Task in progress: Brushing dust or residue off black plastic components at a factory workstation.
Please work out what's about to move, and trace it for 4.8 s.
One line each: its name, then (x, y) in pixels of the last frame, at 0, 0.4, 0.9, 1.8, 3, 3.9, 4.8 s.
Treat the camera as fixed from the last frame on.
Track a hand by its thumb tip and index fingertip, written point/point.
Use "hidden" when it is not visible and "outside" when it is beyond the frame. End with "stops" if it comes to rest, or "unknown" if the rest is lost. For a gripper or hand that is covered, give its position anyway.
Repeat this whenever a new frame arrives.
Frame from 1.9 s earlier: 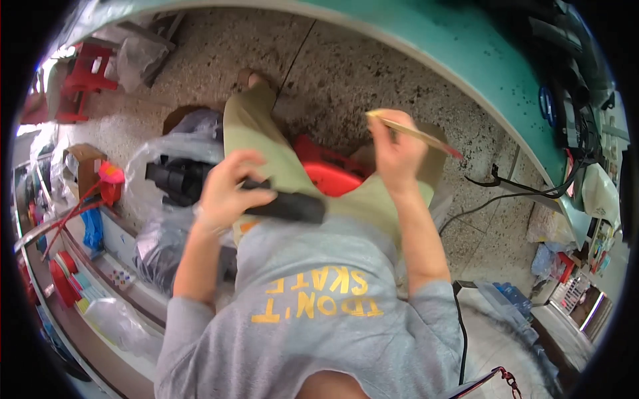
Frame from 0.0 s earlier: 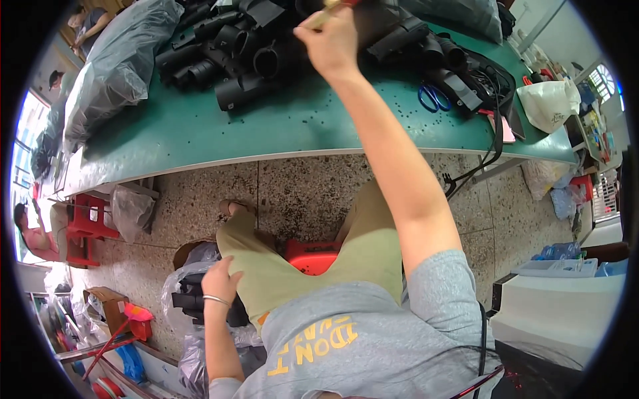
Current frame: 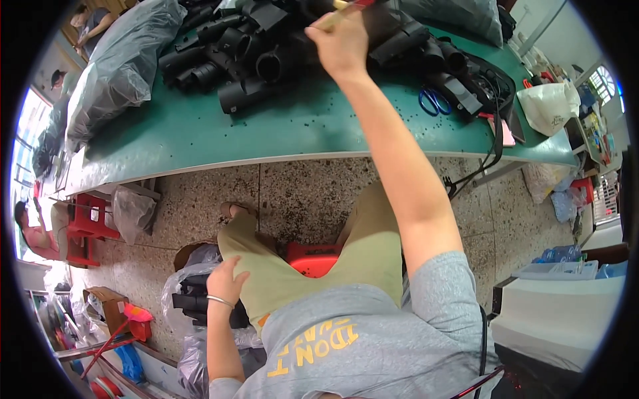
slim yellowish hand tool with red end: (345, 10) (371, 230) (315, 233) (323, 238) hidden (321, 246) (317, 240)
black plastic tubular component: hidden (291, 146) (291, 261) (288, 276) (303, 282) (271, 265) (298, 284)
left hand: (245, 275)/(235, 261) (278, 224)/(248, 201) (279, 248)/(283, 240) (279, 258)/(283, 251) (299, 277)/(291, 273) (289, 279)/(273, 259) (289, 280)/(270, 265)
right hand: (315, 22)/(323, 15) (299, 193)/(301, 189) (297, 235)/(295, 231) (297, 241)/(296, 239) (307, 234)/(305, 235) (306, 258)/(306, 255) (293, 264)/(290, 264)

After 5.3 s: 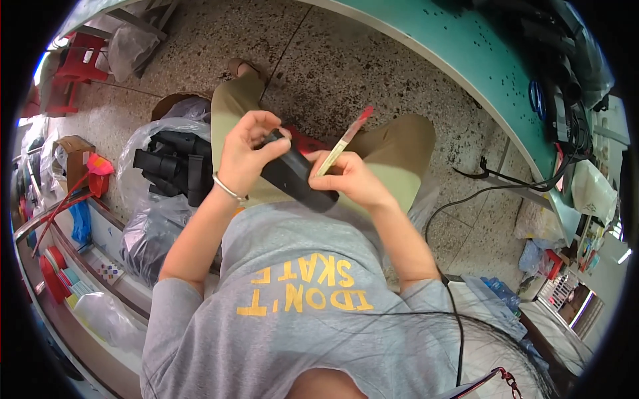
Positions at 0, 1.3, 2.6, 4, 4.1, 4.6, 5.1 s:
slim yellowish hand tool with red end: (342, 144) (391, 82) (515, 64) (369, 145) (360, 160) (367, 133) (376, 133)
black plastic tubular component: (297, 176) (170, 154) hidden hidden hidden hidden hidden
black plastic tubular component: hidden hidden hidden (280, 158) (282, 163) (288, 171) (278, 171)
left hand: (282, 150)/(279, 126) (178, 155)/(164, 154) (265, 157)/(260, 147) (282, 136)/(287, 130) (281, 139)/(285, 133) (289, 148)/(294, 142) (267, 132)/(280, 140)
right hand: (317, 181)/(315, 176) (334, 81)/(335, 73) (490, 25)/(500, 21) (340, 137)/(344, 132) (331, 138)/(337, 133) (318, 139)/(317, 134) (352, 120)/(353, 117)

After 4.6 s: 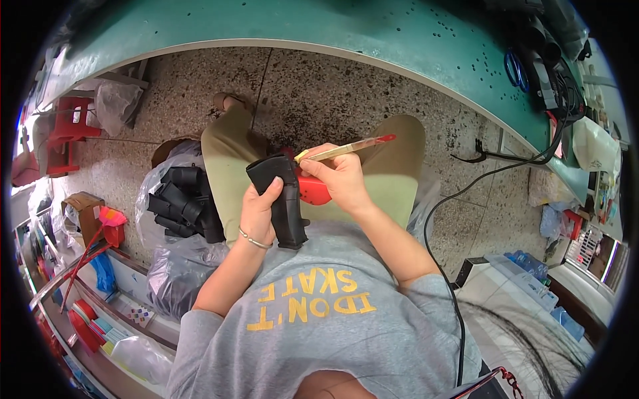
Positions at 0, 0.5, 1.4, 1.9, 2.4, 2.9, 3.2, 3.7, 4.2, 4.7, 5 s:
slim yellowish hand tool with red end: (349, 149) (358, 146) (348, 158) (343, 165) (375, 143) (342, 179) (348, 177) (382, 149) (335, 185) (304, 164) (326, 170)
black plastic tubular component: (283, 200) (274, 201) (302, 204) (294, 205) (294, 224) (264, 188) (266, 184) (277, 178) (289, 209) (297, 208) (295, 206)
left hand: (279, 179)/(283, 171) (256, 168)/(270, 172) (300, 193)/(286, 198) (296, 202)/(289, 195) (286, 218)/(279, 200) (281, 205)/(268, 179) (286, 202)/(268, 175) (282, 202)/(269, 173) (283, 206)/(258, 178) (293, 208)/(272, 178) (291, 204)/(270, 178)
right hand: (303, 165)/(302, 160) (332, 138)/(333, 136) (315, 160)/(315, 157) (308, 191)/(306, 187) (345, 141)/(345, 140) (306, 194)/(303, 191) (311, 190)/(308, 186) (339, 146)/(340, 144) (294, 189)/(295, 186) (295, 171)/(296, 172) (295, 184)/(295, 183)

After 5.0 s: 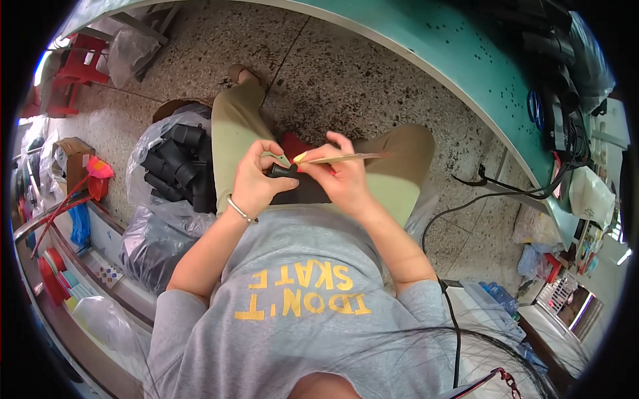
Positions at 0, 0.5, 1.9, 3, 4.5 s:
slim yellowish hand tool with red end: (341, 158) (327, 147) (411, 126) (299, 178) (285, 165)
black plastic tubular component: (301, 188) (303, 191) (267, 179) (301, 212) (293, 207)
left hand: (296, 184)/(281, 153) (298, 187)/(284, 158) (251, 174)/(251, 144) (268, 200)/(269, 194) (245, 180)/(248, 174)
right hand: (307, 165)/(307, 163) (314, 151)/(315, 152) (353, 129)/(354, 127) (299, 218)/(299, 207) (284, 208)/(283, 197)

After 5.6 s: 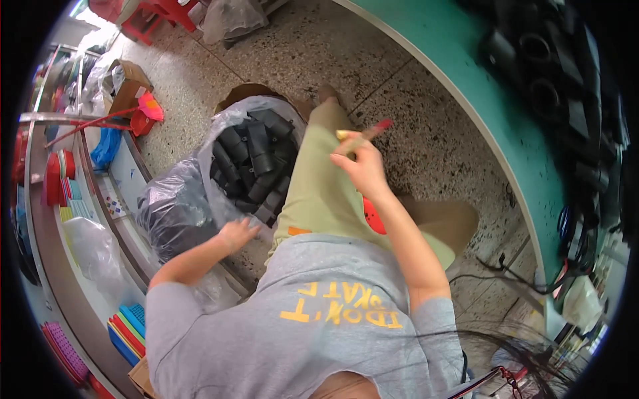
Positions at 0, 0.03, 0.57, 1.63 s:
slim yellowish hand tool with red end: (361, 139) (347, 131) (258, 96) (590, 235)
clear plastic bag: (245, 165) (245, 167) (225, 151) (245, 146)
left hand: (244, 240)/(256, 233) (239, 247)/(250, 238) (285, 171)/(274, 153) (241, 169)/(233, 153)
right hand: (335, 160)/(337, 154) (323, 153)/(326, 146) (240, 122)/(242, 122) (577, 178)/(580, 178)

